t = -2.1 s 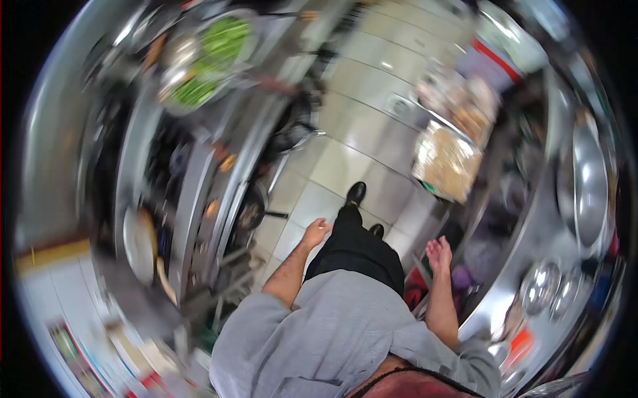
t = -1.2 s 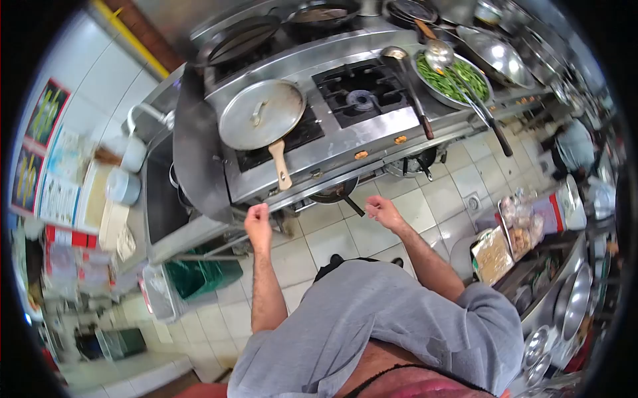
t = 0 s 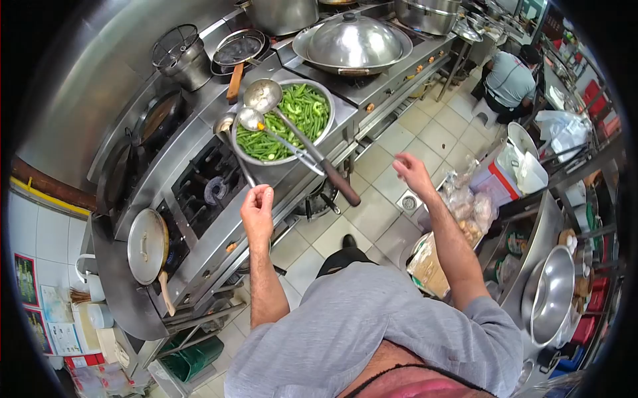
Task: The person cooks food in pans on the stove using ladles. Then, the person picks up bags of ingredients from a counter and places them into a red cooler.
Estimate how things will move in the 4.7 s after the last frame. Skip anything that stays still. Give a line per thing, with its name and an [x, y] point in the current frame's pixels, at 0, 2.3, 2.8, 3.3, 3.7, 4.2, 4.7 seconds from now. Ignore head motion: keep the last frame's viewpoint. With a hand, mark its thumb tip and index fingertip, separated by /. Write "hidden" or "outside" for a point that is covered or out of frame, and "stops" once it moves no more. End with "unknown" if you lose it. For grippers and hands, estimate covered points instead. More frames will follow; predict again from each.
large domed steel wok lid: [352, 44] hidden [188, 206] [189, 190] stops
large ladle with dark wooden handle: [304, 142] [304, 142] [304, 142] [304, 142] [304, 142] [304, 142] [311, 123]

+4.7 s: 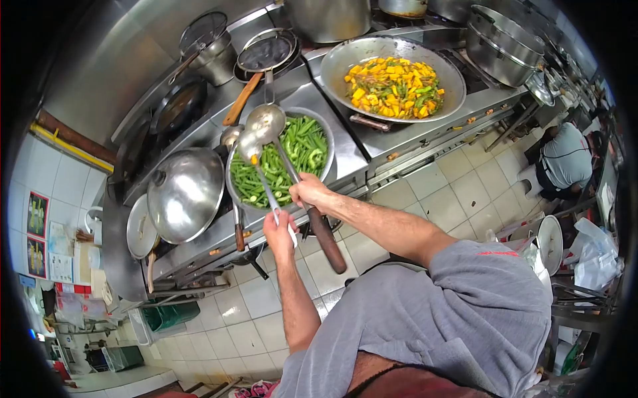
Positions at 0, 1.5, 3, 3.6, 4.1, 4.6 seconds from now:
large ladle with dark wooden handle: [295, 181] [432, 74] [422, 21] [435, 36] [435, 15] [447, 28]
long metal serving spoon: [266, 186] [363, 94] [331, 36] [352, 68] [332, 24] [313, 63]
left hand: [283, 211]/[282, 212] [353, 92]/[350, 94] [363, 5]/[360, 20] [341, 23]/[349, 33] [366, 0]/[362, 14] [329, 47]/[339, 54]
right hand: [296, 198]/[295, 190] [462, 85]/[447, 74] [415, 11]/[412, 9] [444, 20]/[447, 27] outside outside/[448, 3]

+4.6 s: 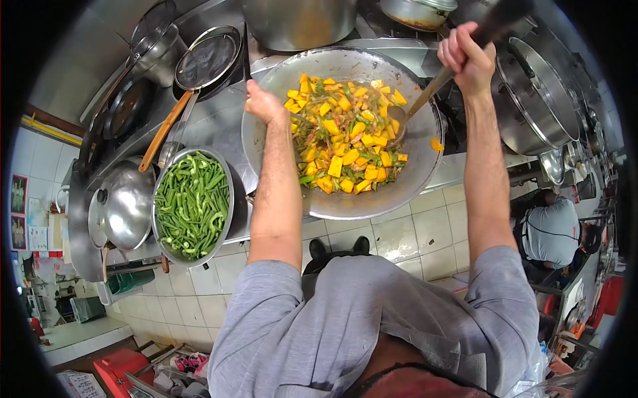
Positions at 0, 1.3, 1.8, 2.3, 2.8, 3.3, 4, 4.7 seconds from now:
large ladle with dark wooden handle: [444, 78] [417, 79] [456, 157] [417, 80] [483, 173] [425, 182] [426, 64] [437, 106]
long metal serving spoon: [249, 85] [355, 183] [270, 151] [258, 103] [273, 149] [328, 168] [252, 108] [256, 108]
left hand: [251, 81]/[263, 92] [399, 204]/[380, 215] [280, 118]/[283, 142] [245, 76]/[258, 89] [268, 119]/[274, 151] [344, 147]/[336, 165] [236, 84]/[249, 95] [254, 81]/[264, 106]
right hand: [458, 27]/[459, 42] [410, 68]/[407, 75] [478, 214]/[470, 189] [457, 57]/[442, 69] [550, 279]/[534, 240] [436, 209]/[445, 204] [436, 31]/[439, 42] [419, 107]/[427, 107]

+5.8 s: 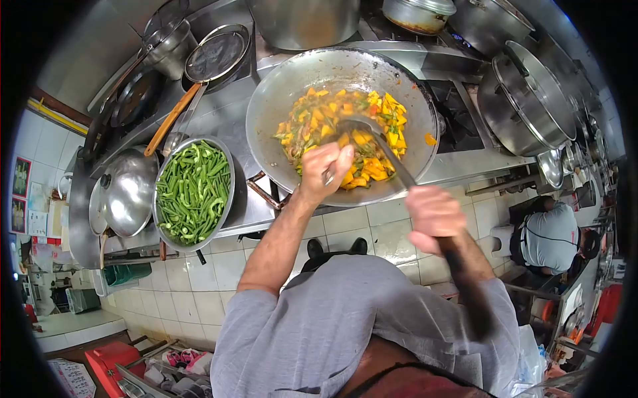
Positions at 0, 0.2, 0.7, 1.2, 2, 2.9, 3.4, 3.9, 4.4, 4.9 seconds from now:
large ladle with dark wooden handle: [411, 187] [406, 190] [409, 197] [401, 142] [426, 184] [414, 154] [438, 146] [436, 172] outside outside
long metal serving spoon: [330, 169] [320, 161] [303, 219] [346, 168] [351, 196] stops
left hand: [348, 146]/[334, 164] [340, 135]/[331, 152] [331, 219]/[307, 230] [373, 175]/[359, 180] [338, 138]/[357, 112] outside/[386, 383] [370, 243]/[368, 232] [350, 231]/[342, 212] [327, 229]/[320, 211] [295, 233]/[282, 219]
right hand: [411, 236]/[425, 230] [396, 220]/[403, 205] [418, 242]/[424, 205] [408, 166]/[407, 139] [442, 239]/[439, 207] [421, 178]/[421, 150] [443, 202]/[451, 177] [443, 219]/[446, 205] [438, 9]/outside outside

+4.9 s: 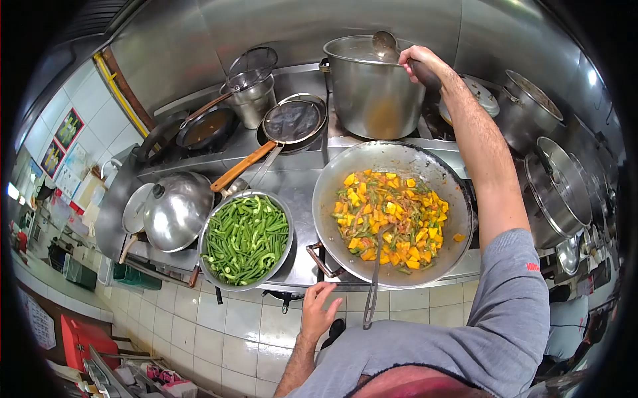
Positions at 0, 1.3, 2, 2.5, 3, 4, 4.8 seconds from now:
large ladle with dark wooden handle: [411, 62] [471, 250] [471, 297] [465, 238] [434, 223] [474, 251] [504, 231]
long metal serving spoon: [377, 271] [366, 223] [342, 224] [330, 226] [398, 262] [399, 242] [394, 246]
left hand: [340, 301]/[334, 286] [356, 220]/[363, 221] [352, 207]/[348, 231] [310, 212]/[321, 233] [416, 259]/[402, 264] [422, 239]/[410, 252] [413, 235]/[402, 252]
right hand: [401, 59]/[404, 62] [482, 249]/[462, 247] [482, 340]/[485, 308] [467, 262]/[467, 238] [460, 246]/[448, 225] [496, 284]/[491, 260] [537, 266]/[529, 239]

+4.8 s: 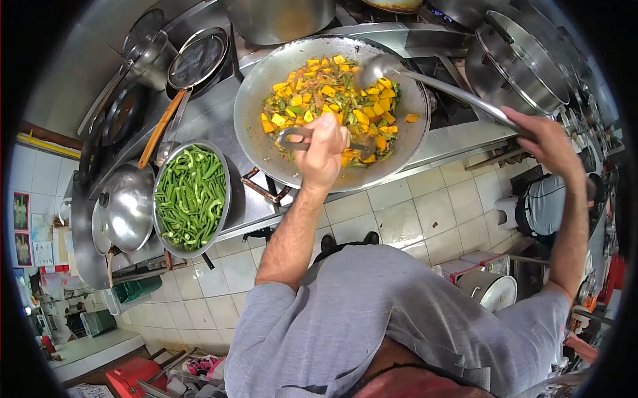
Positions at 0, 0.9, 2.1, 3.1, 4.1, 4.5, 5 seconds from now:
large ladle with dark wooden handle: [469, 99] [471, 139] [359, 114] [391, 98] [401, 160] [404, 172] [421, 168]
long metal serving spoon: [329, 143] [347, 137] [258, 116] [314, 157] [263, 126] [280, 124] [305, 138]
left hand: [336, 121]/[332, 147] [360, 124]/[352, 147] [271, 100]/[259, 124] [342, 160]/[326, 162] [204, 117]/[233, 126] [225, 112]/[253, 124] [252, 133]/[276, 144]
right hand: [523, 141]/[505, 106] [513, 163]/[496, 137] [397, 127]/[369, 111] [414, 122]/[410, 98] [442, 204]/[435, 175] [433, 217]/[432, 189] [444, 210]/[439, 181]

